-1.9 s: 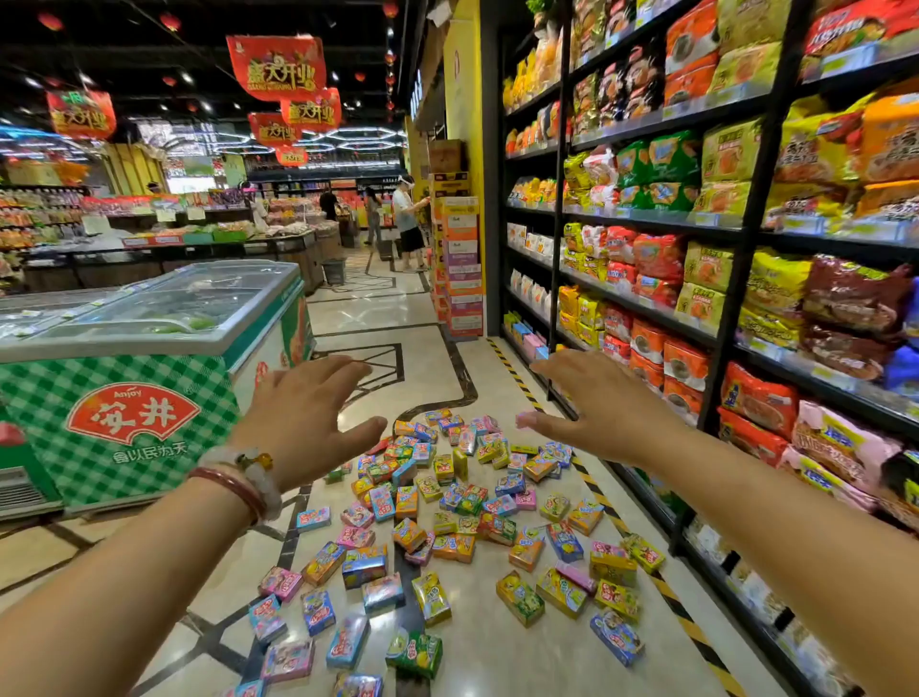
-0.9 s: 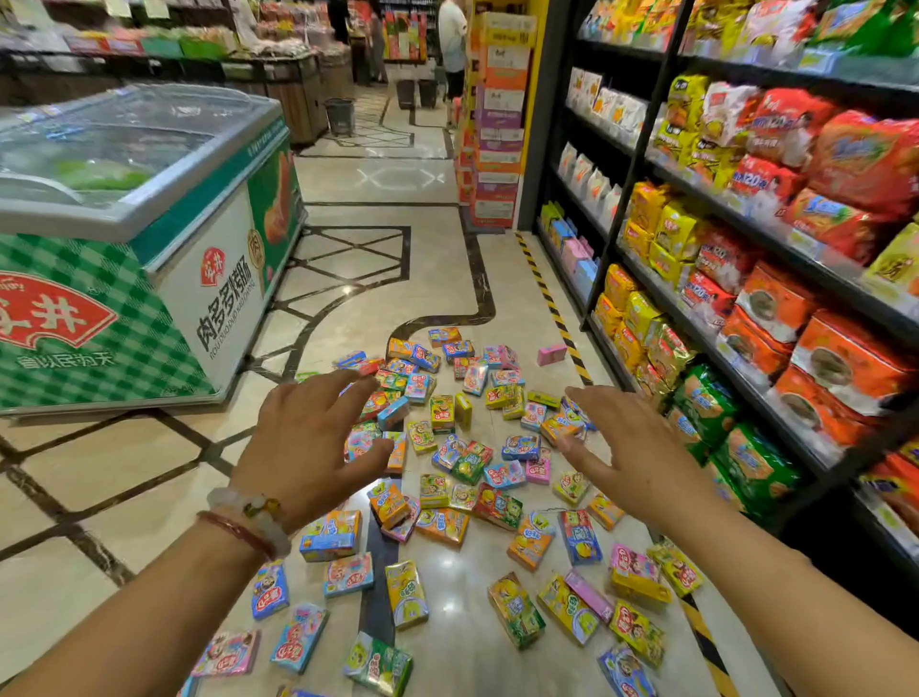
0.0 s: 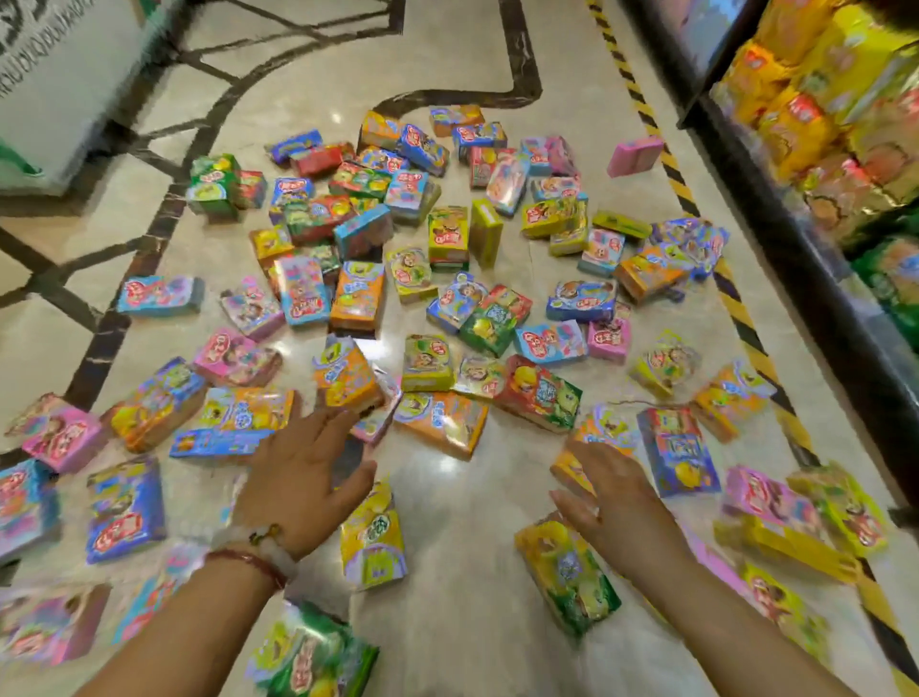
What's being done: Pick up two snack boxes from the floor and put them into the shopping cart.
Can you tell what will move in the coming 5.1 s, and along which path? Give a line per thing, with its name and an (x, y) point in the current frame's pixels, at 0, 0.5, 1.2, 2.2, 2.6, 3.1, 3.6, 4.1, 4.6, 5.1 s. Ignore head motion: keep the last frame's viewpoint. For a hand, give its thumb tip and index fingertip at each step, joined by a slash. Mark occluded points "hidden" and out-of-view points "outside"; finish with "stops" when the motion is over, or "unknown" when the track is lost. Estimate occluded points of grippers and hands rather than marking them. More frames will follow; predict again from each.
yellow SpongeBob snack box: (372, 536) (372, 536) (390, 526) (306, 430) hidden hidden hidden hidden hidden hidden
orange and green snack box: (566, 575) (555, 571) (509, 545) (739, 430) hidden hidden hidden hidden hidden hidden
left hand: (373, 468)/(358, 431) (375, 536)/(326, 526) (408, 519)/(387, 521) (358, 408)/(350, 332) unknown
right hand: (545, 496)/(559, 461) (545, 556)/(572, 537) (501, 525)/(521, 517) (863, 422)/(794, 380) unknown

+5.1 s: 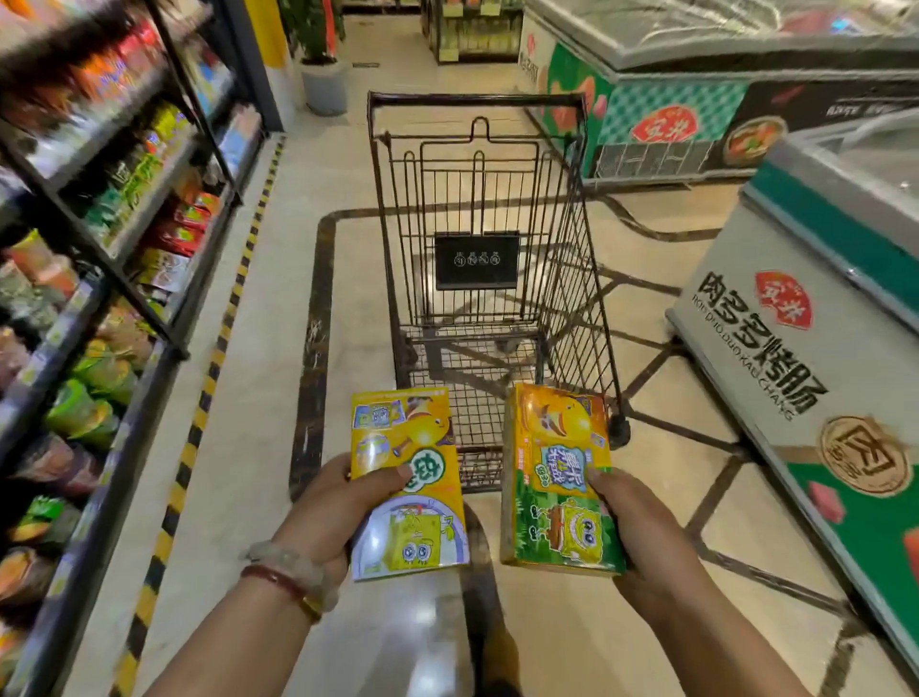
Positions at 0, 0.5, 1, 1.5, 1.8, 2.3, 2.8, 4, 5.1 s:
yellow SpongeBob snack box: (408, 481) (447, 365) (449, 314) (438, 349) (427, 357) (412, 345) (413, 335) (469, 247) hidden
orange and green snack box: (563, 479) (552, 378) (520, 342) (485, 367) (463, 370) (446, 354) (446, 348) (507, 247) hidden
left hand: (412, 476)/(416, 456) (459, 333)/(450, 330) (448, 292)/(427, 289) (436, 327)/(430, 325) (429, 341)/(413, 333) (425, 345)/(420, 332) (430, 332)/(425, 319) (293, 47)/outside unknown
right hand: (582, 464)/(567, 467) (570, 336)/(559, 335) (528, 306)/(522, 309) (486, 329)/(490, 342) (472, 338)/(478, 341) (446, 346)/(448, 348) (448, 346)/(447, 334) (375, 65)/outside unknown

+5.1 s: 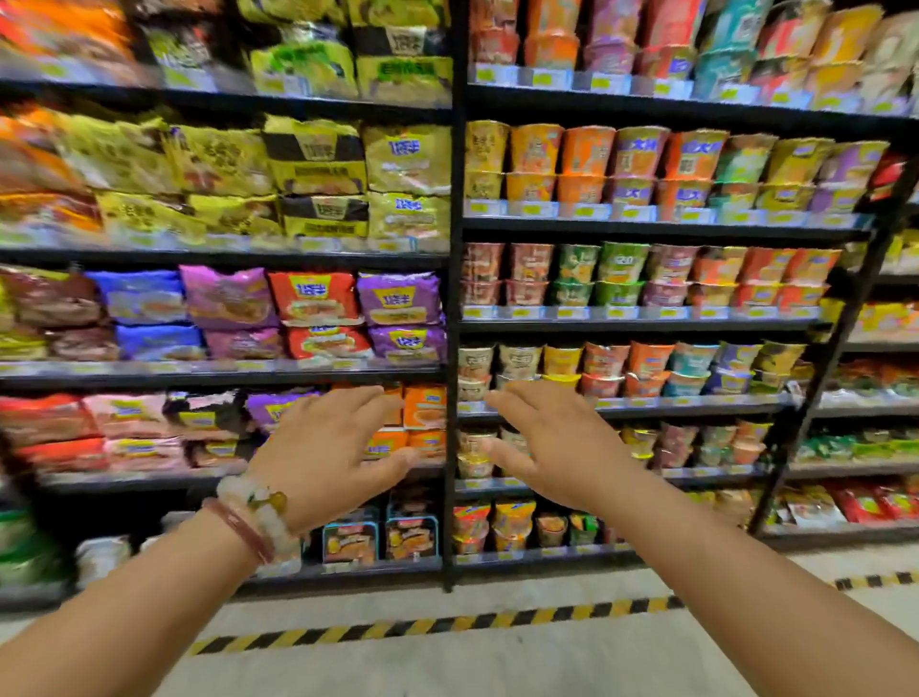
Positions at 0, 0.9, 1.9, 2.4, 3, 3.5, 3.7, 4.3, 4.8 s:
left hand: (400, 451)/(394, 385) outside outside outside outside outside outside outside outside
right hand: (457, 429)/(458, 377) outside outside outside outside outside outside outside outside

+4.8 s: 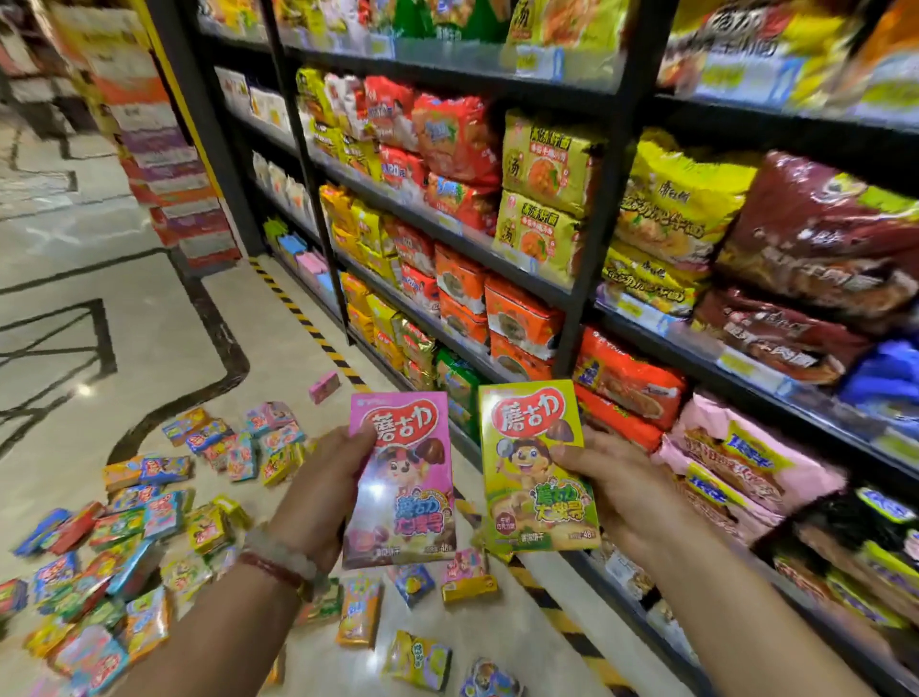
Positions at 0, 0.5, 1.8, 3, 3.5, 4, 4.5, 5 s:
pink chocolate mushroom snack box: (399, 479) (528, 616) hidden hidden hidden hidden hidden hidden
yellow-green chocolate mushroom snack box: (537, 466) outside hidden hidden hidden hidden hidden hidden
left hand: (373, 422)/(398, 424) (553, 539)/(551, 520) unknown
right hand: (548, 460)/(536, 446) outside unknown

